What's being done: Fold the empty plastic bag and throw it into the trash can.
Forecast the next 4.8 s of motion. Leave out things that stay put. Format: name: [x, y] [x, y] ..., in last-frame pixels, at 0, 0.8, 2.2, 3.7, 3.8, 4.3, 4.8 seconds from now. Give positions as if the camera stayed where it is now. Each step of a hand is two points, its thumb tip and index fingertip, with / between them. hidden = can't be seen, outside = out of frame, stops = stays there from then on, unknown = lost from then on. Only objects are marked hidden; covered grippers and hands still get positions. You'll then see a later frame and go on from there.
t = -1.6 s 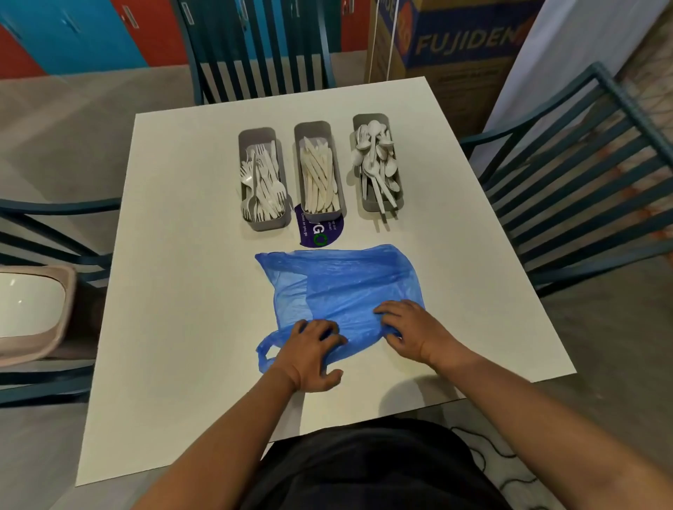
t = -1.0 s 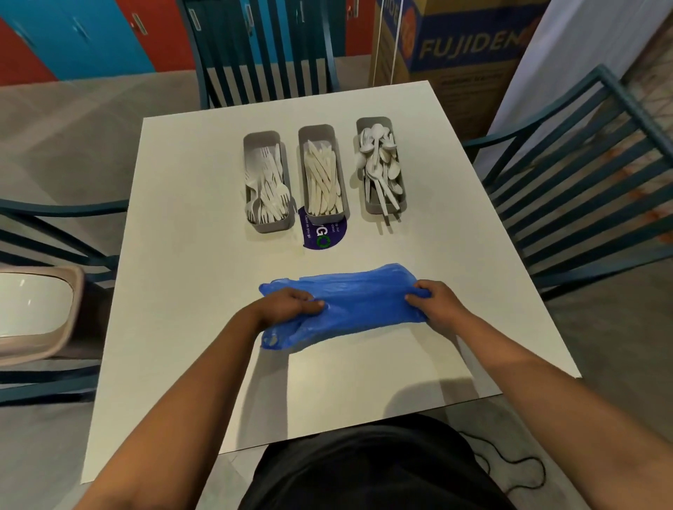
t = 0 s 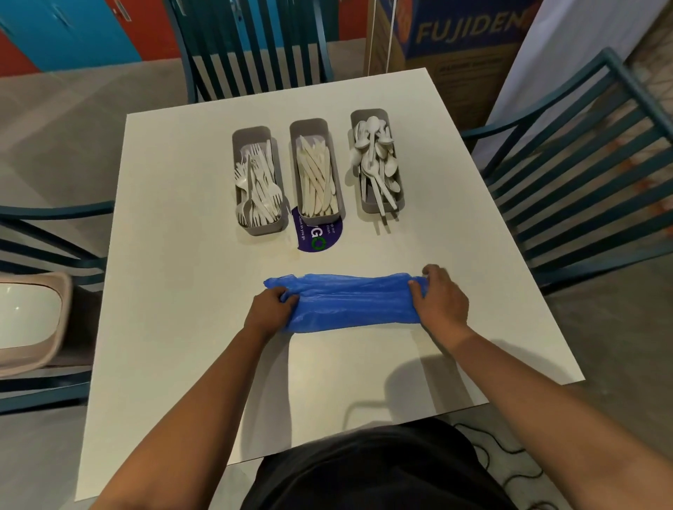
blue plastic bag: [350, 301] [351, 309] [320, 302] [352, 308] [352, 308] [319, 271] [331, 273]
left hand: [294, 293]/[291, 305] [310, 284]/[308, 286] [379, 297]/[380, 279] [330, 309]/[289, 264] [332, 298]/[297, 258] [355, 328]/[358, 292] [341, 307]/[348, 310]
right hand: [416, 281]/[423, 279] [371, 311]/[365, 281] [366, 331]/[372, 304] [400, 298]/[401, 297] [400, 297]/[399, 298] [379, 287]/[373, 292] [359, 328]/[359, 321]

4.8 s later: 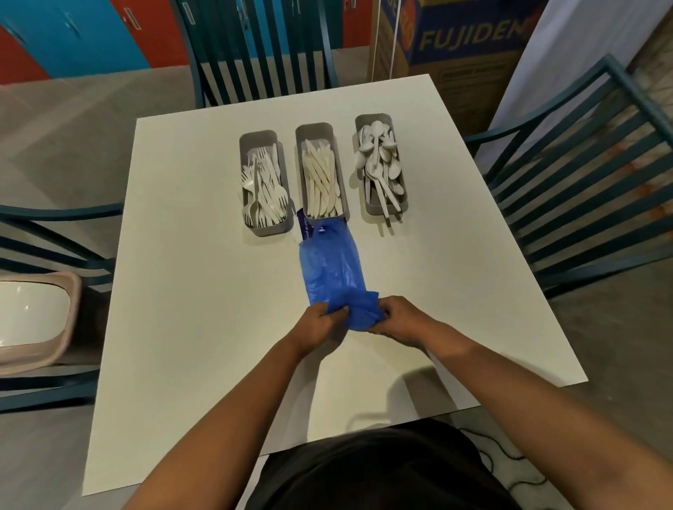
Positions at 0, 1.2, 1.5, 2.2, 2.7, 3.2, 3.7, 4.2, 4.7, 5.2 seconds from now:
blue plastic bag: [335, 273] [338, 275] [338, 273] [347, 287] [345, 285] [348, 286] [351, 293] stops
left hand: [346, 307]/[352, 310] [351, 336]/[349, 298] [338, 323]/[342, 296] [328, 298]/[324, 309] [333, 310]/[326, 281] [332, 320]/[332, 308] [336, 308]/[332, 308] [330, 294]/[323, 301] [335, 292]/[324, 305] [352, 319]/[347, 296]
right hand: [363, 328]/[364, 321] [360, 330]/[351, 293] [358, 327]/[348, 295] [370, 296]/[371, 272] [360, 320]/[351, 289] [374, 310]/[358, 293] [369, 299]/[367, 299] [371, 288]/[372, 291] [364, 323]/[360, 287] [357, 320]/[360, 281]

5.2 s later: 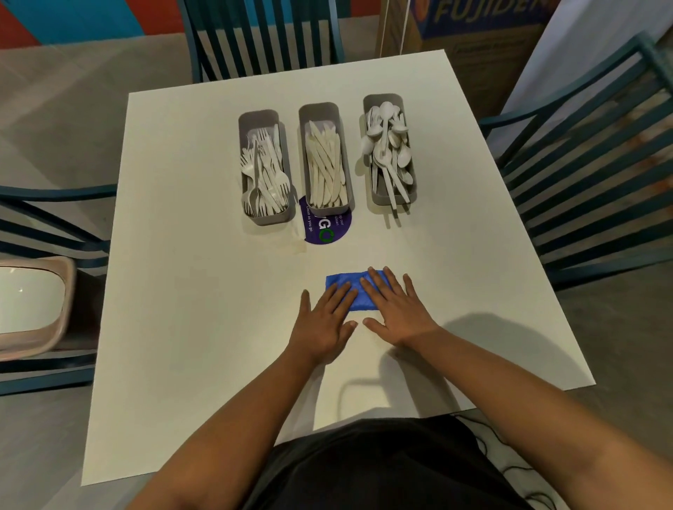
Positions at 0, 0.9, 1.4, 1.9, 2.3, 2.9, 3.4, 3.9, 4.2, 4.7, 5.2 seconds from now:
blue plastic bag: [356, 290] [359, 273] [360, 307] [360, 294] [360, 292] [366, 300] [368, 271] [362, 271] [345, 258] [280, 262] [128, 280]
left hand: [355, 315]/[350, 290] [358, 281]/[354, 277] [347, 312]/[351, 303] [347, 300]/[344, 305] [345, 291]/[336, 293] [348, 296]/[350, 283] [361, 271]/[363, 279] [350, 272]/[360, 265] [343, 262]/[343, 245] [282, 276]/[273, 243] [65, 294]/[68, 280]
right hand: [361, 316]/[364, 275] [365, 285]/[376, 249] [376, 334]/[364, 321] [368, 296]/[373, 307] [368, 289]/[374, 272] [370, 302]/[367, 279] [359, 272]/[358, 263] [369, 254]/[373, 240] [354, 258]/[345, 230] [293, 270]/[283, 254] [147, 283]/[137, 272]

